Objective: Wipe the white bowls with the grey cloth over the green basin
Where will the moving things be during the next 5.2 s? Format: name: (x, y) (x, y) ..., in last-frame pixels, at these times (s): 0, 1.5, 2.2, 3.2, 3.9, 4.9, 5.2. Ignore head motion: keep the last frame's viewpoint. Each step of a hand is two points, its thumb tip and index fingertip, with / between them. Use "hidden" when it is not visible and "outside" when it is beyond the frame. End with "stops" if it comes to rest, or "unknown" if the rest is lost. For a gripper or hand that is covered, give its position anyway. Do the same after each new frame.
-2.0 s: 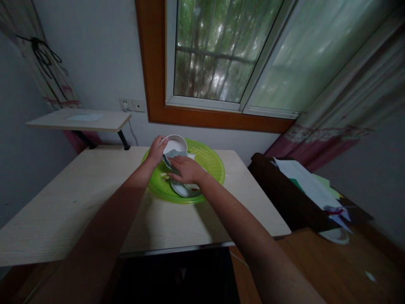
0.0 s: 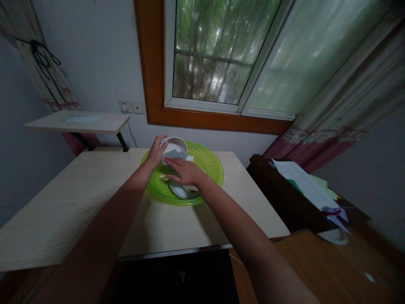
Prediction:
grey cloth: (175, 156) (175, 152) (178, 150) (180, 151) (180, 149) (178, 151) (183, 150)
right hand: (167, 177)/(165, 160) (171, 170)/(168, 160) (179, 166)/(175, 158) (179, 163)/(177, 161) (179, 166)/(175, 160) (177, 167)/(169, 160) (180, 161)/(177, 159)

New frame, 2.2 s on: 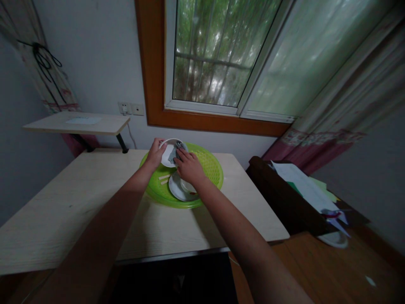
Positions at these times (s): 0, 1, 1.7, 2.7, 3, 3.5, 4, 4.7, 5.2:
right hand: (178, 168)/(174, 160) (178, 165)/(176, 163) (178, 167)/(174, 162) (177, 169)/(169, 162) (179, 163)/(176, 161) (178, 168)/(172, 162) (172, 179)/(164, 164) (179, 167)/(174, 160) (175, 177)/(165, 161)

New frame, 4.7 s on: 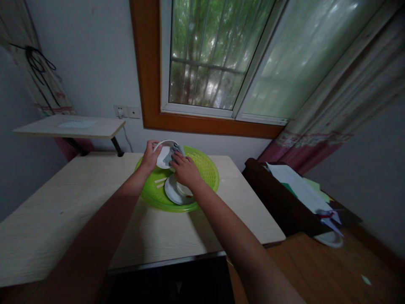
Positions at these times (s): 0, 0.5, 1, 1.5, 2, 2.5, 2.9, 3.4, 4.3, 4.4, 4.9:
grey cloth: (174, 153) (172, 161) (174, 156) (173, 156) (169, 161) (173, 158) (172, 159) (164, 168) stops
right hand: (175, 170)/(170, 163) (171, 181)/(161, 165) (172, 176)/(164, 163) (173, 169)/(170, 161) (167, 178)/(164, 167) (168, 179)/(165, 159) (173, 169)/(173, 158) (168, 182)/(163, 166) (161, 181)/(160, 166) (163, 175)/(162, 167) (163, 174)/(163, 166)

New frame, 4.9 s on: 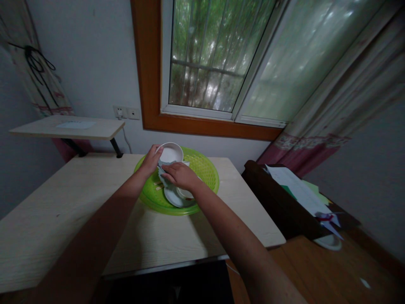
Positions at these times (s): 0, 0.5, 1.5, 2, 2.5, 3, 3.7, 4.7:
grey cloth: (163, 171) (163, 164) (166, 164) (170, 162) (168, 166) (165, 170) (164, 163) (172, 162)
right hand: (163, 176)/(162, 168) (169, 172)/(167, 169) (163, 183)/(160, 167) (166, 180)/(166, 160) (165, 180)/(170, 171) (160, 184)/(160, 166) (169, 172)/(165, 169) (168, 176)/(168, 169)

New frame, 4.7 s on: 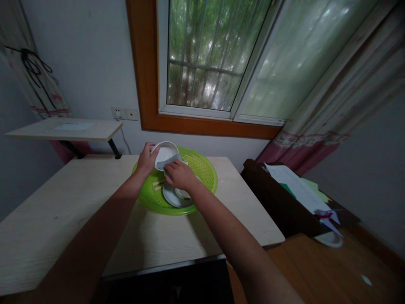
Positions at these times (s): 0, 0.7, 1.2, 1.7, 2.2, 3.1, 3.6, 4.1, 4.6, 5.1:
white bowl with red pattern: (165, 155) (167, 158) (167, 157) hidden hidden (171, 161) (171, 158) (168, 157) (166, 153) (170, 157)
grey cloth: (170, 162) (174, 158) (174, 158) (171, 159) (170, 160) (171, 160) (170, 158) (166, 169) (192, 156) (186, 162)
right hand: (166, 176)/(166, 170) (167, 176)/(167, 166) (170, 174)/(170, 170) (166, 179)/(162, 168) (169, 176)/(171, 164) (166, 179)/(161, 165) (168, 175)/(171, 160) (168, 176)/(166, 171) (194, 151)/(194, 149) (192, 150)/(183, 149)

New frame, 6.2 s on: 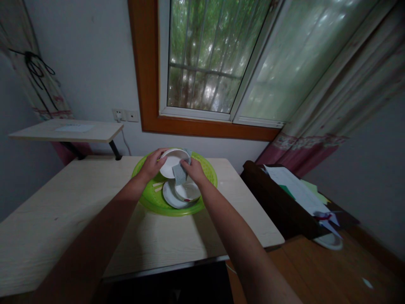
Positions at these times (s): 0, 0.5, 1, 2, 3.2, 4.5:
white bowl with red pattern: (175, 164) (176, 161) (172, 164) (171, 163) (175, 162) (159, 167)
grey cloth: (181, 171) (184, 166) (181, 158) (184, 164) (188, 157) (173, 164)
left hand: (167, 157)/(170, 151) (167, 162)/(170, 152) (164, 163)/(170, 155) (167, 161)/(170, 152) (168, 157)/(169, 150) (158, 177)/(154, 156)
right hand: (182, 161)/(181, 162) (186, 158)/(184, 160) (183, 163)/(179, 153) (183, 153)/(173, 160) (183, 156)/(182, 151) (176, 161)/(172, 157)

